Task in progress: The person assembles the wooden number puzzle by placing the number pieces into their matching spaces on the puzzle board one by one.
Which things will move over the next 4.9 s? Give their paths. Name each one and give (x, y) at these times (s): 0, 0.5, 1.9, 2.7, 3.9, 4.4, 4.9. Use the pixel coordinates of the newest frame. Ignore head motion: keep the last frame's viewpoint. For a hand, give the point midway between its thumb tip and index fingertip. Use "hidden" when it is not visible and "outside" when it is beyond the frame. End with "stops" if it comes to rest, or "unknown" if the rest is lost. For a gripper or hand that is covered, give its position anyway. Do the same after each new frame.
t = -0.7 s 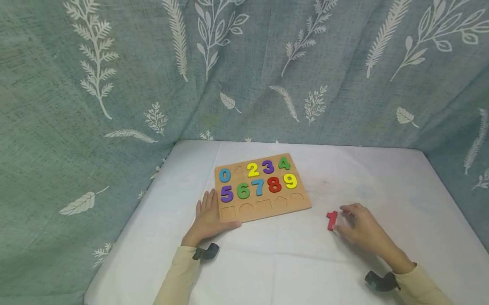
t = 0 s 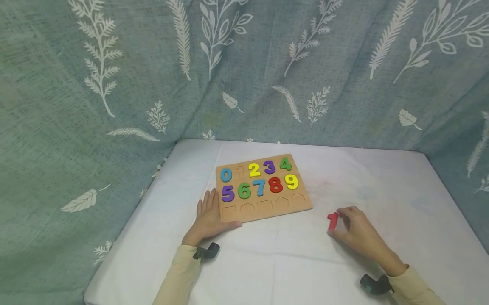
red wooden number 1 piece: (333, 221) (332, 220) (320, 201) (293, 177) (260, 161) (249, 160) (246, 163)
right hand: (323, 222) (322, 221) (310, 204) (283, 180) (249, 163) (239, 162) (235, 164)

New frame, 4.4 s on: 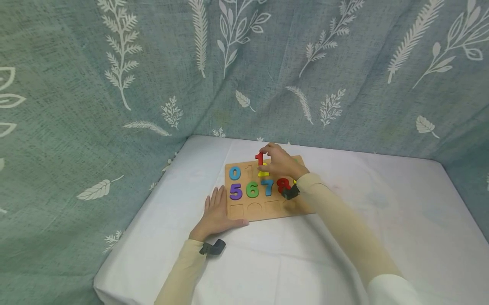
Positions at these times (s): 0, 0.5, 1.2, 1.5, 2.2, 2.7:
red wooden number 1 piece: (260, 159) (257, 162) (251, 167) (250, 169) stops
right hand: (250, 161) (245, 163) (240, 168) (239, 171) (238, 171) (241, 165)

